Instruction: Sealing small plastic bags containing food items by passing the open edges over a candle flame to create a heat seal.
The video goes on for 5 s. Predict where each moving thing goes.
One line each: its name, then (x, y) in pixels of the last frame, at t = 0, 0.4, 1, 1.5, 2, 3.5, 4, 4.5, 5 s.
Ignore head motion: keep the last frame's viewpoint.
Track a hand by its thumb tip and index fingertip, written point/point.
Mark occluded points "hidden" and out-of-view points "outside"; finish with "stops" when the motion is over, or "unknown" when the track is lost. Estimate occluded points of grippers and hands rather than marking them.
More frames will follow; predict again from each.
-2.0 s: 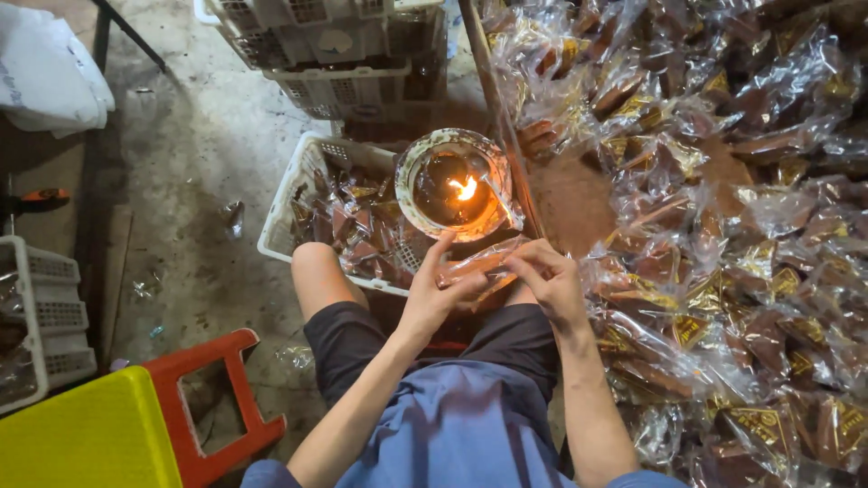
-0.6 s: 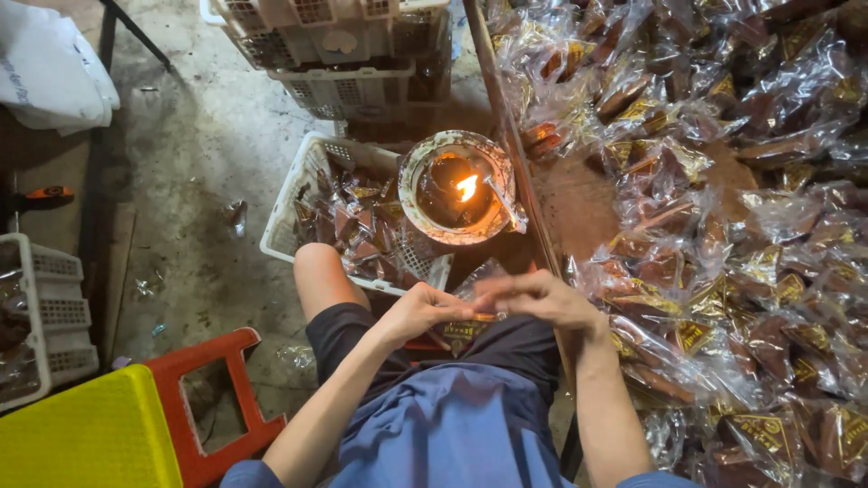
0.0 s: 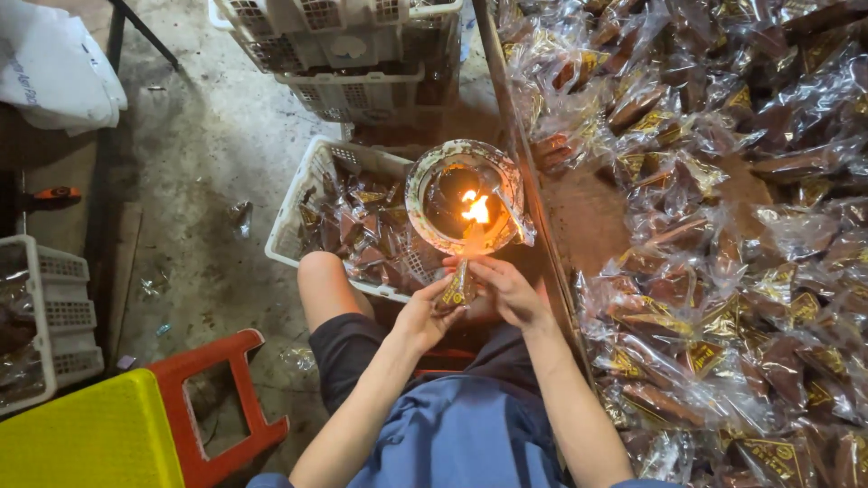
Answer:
brown triangular snack in clear bag: (458, 282) (455, 259) hidden hidden hidden hidden hidden hidden hidden
brown triangular snack in clear bag: (553, 152) (553, 152) (559, 151) (577, 231) hidden (447, 301) (445, 341) (435, 305) (438, 299)
left hand: (451, 275)/(456, 278) (440, 265)/(455, 268) (401, 264)/(437, 268) (468, 284)/(472, 269) (506, 419)/(502, 414) (481, 332)/(440, 254) (453, 303)/(465, 291) (447, 300)/(443, 286) (415, 291)/(426, 274)
right hand: (469, 261)/(452, 256) (467, 226)/(467, 240) (566, 168)/(571, 130) (570, 238)/(579, 210) (456, 370)/(451, 389) (446, 341)/(464, 276) (473, 333)/(479, 266) (460, 321)/(462, 289) (452, 315)/(469, 303)

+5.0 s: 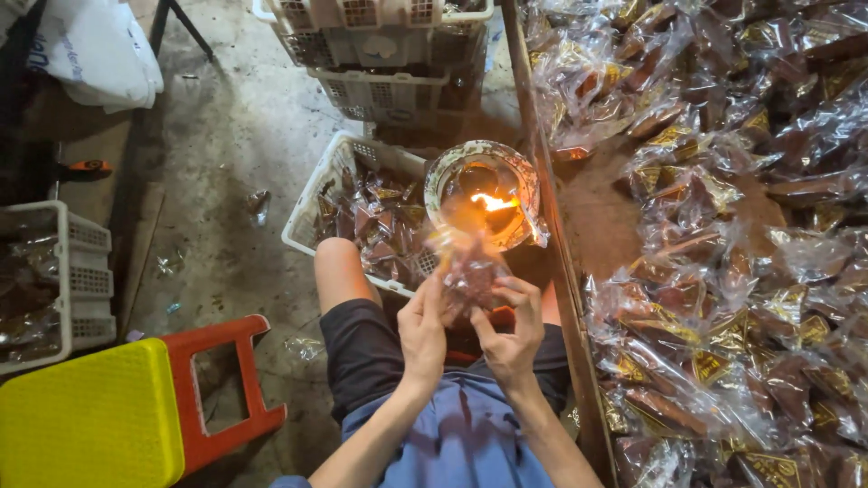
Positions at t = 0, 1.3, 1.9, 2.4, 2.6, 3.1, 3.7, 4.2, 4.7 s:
brown triangular snack in clear bag: (469, 271) (469, 264) (489, 281) (502, 384) (488, 338) (471, 323) (463, 258) (474, 246) (401, 224)
left hand: (438, 273)/(449, 260) (479, 284)/(455, 250) (485, 297)/(471, 260) (412, 285)/(494, 292) (474, 346)/(480, 341) (470, 326)/(471, 325) (456, 244)/(457, 247) (457, 252)/(468, 263) (406, 242)/(447, 245)
right hand: (472, 302)/(490, 290) (484, 313)/(480, 286) (527, 287)/(516, 272) (503, 343)/(496, 358) (494, 304)/(480, 309) (513, 299)/(507, 293) (495, 257)/(485, 241) (485, 215)/(483, 223) (565, 182)/(560, 173)

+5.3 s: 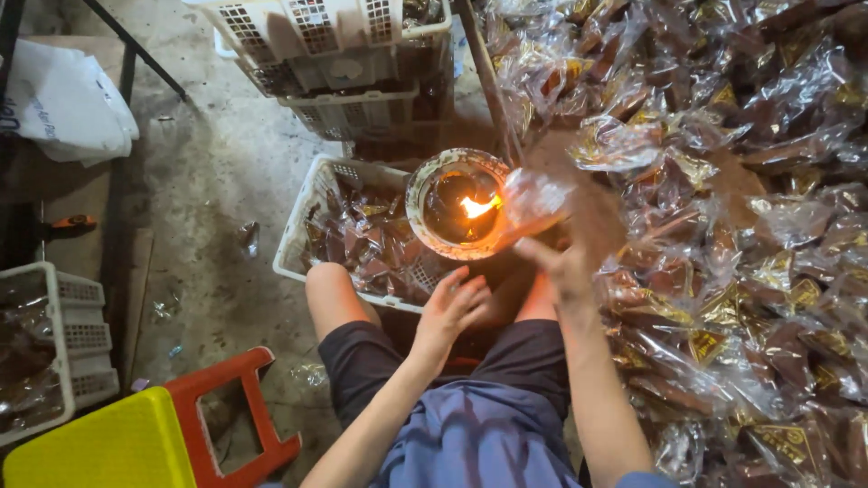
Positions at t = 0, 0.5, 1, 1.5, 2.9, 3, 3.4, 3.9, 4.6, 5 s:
brown triangular snack in clear bag: (534, 203) (482, 329) (461, 343) (448, 288) hidden hidden hidden hidden hidden hidden
brown triangular snack in clear bag: hidden hidden hidden hidden (600, 206) (589, 210) (509, 317) (490, 304) (468, 315) (470, 323)
left hand: (471, 290)/(466, 268) (484, 333)/(492, 328) (461, 347)/(464, 339) (435, 278)/(439, 277) (409, 280)/(439, 285) (409, 281)/(440, 287) (491, 299)/(494, 284) (467, 311)/(469, 293) (464, 307)/(465, 297) (457, 301)/(464, 299)
right hand: (501, 226)/(560, 184) (483, 282)/(479, 291) (483, 333)/(469, 336) (475, 279)/(467, 265) (582, 217)/(610, 221) (569, 215)/(586, 194) (501, 287)/(494, 295) (542, 271)/(536, 273) (489, 305)/(492, 309) (504, 300)/(501, 322)

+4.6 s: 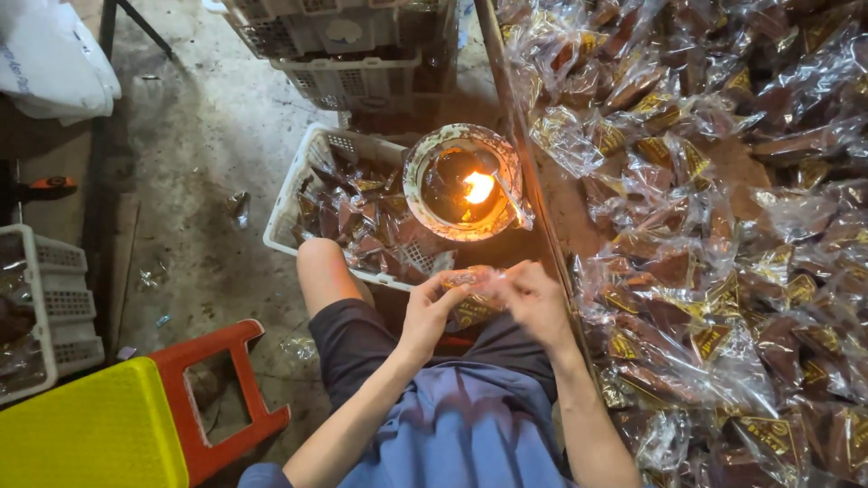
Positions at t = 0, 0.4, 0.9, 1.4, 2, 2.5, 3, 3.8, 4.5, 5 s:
brown triangular snack in clear bag: (472, 296) (475, 302) (474, 347) (464, 335) (452, 278) (453, 260) hidden hidden hidden hidden
brown triangular snack in clear bag: hidden hidden hidden hidden hidden hidden (603, 192) (477, 269) (482, 274) (557, 399)
left hand: (469, 287)/(469, 277) (461, 281)/(469, 279) (476, 342)/(479, 343) (473, 335)/(470, 334) (447, 264)/(449, 272) (439, 248)/(454, 250) (414, 255)/(453, 258) (497, 281)/(479, 262) (486, 275)/(479, 265) (433, 261)/(497, 305)
right hand: (493, 285)/(496, 289) (511, 280)/(506, 303) (480, 311)/(469, 312) (487, 321)/(475, 316) (459, 247)/(442, 251) (447, 252)/(446, 229) (600, 206)/(617, 178) (514, 269)/(511, 273) (508, 252)/(494, 250) (534, 368)/(529, 372)

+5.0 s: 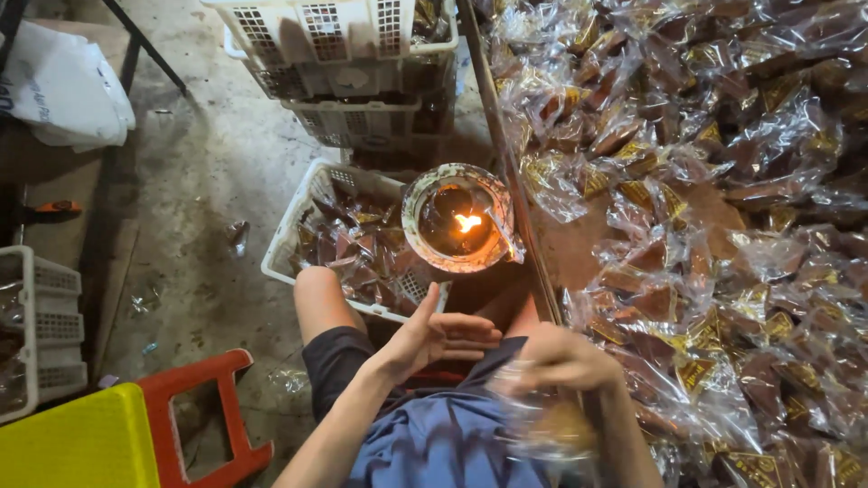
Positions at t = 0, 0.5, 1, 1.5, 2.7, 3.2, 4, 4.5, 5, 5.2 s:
brown triangular snack in clear bag: (545, 420) (470, 349) (453, 316) (454, 286) hidden hidden hidden hidden hidden hidden
brown triangular snack in clear bag: hidden hidden hidden hidden (610, 216) (489, 298) (472, 386) (470, 344) (452, 311) (445, 303)
left hand: (429, 284)/(488, 329) (466, 343)/(470, 345) (458, 313)/(452, 300) (436, 280)/(447, 289) (410, 280)/(435, 282) (496, 313)/(492, 299) (482, 376)/(474, 382) (471, 350)/(472, 340) (449, 295)/(447, 288) (439, 289)/(444, 295)
right hand: (523, 389)/(518, 393) (492, 308)/(480, 286) (483, 296)/(478, 303) (455, 252)/(454, 255) (603, 240)/(612, 210) (512, 284)/(513, 274) (483, 356)/(479, 362) (507, 327)/(495, 310) (486, 298)/(481, 278) (458, 286)/(450, 280)

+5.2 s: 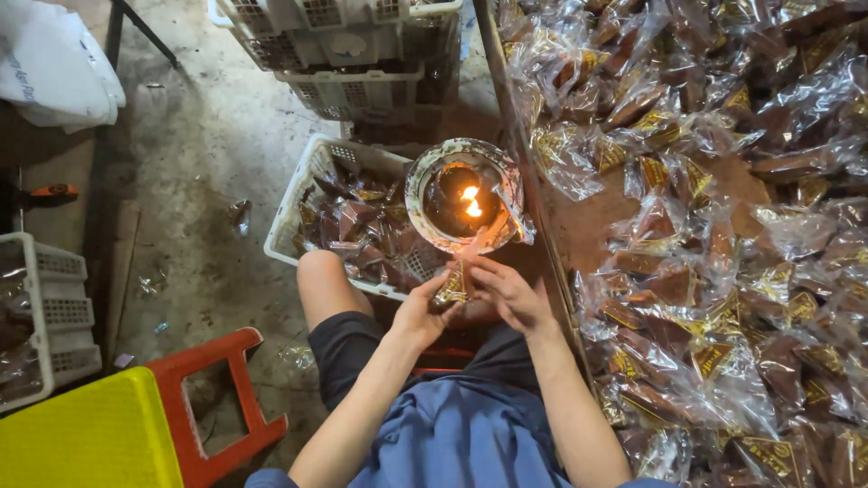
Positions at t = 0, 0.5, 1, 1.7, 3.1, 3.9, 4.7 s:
brown triangular snack in clear bag: (453, 283) (441, 262) (372, 218) hidden hidden hidden hidden
brown triangular snack in clear bag: (648, 175) (648, 175) (648, 175) (539, 241) (480, 304) (467, 305) (452, 266)
left hand: (446, 269)/(452, 275) (422, 252)/(433, 245) (375, 256)/(412, 254) (482, 278)/(470, 247) (482, 315)/(481, 312) (466, 300)/(461, 288) (437, 264)/(445, 265)
right hand: (465, 266)/(457, 260) (448, 252)/(458, 259) (612, 180)/(610, 172) (551, 236)/(536, 240) (508, 285)/(518, 282) (497, 280)/(491, 287) (458, 244)/(465, 249)

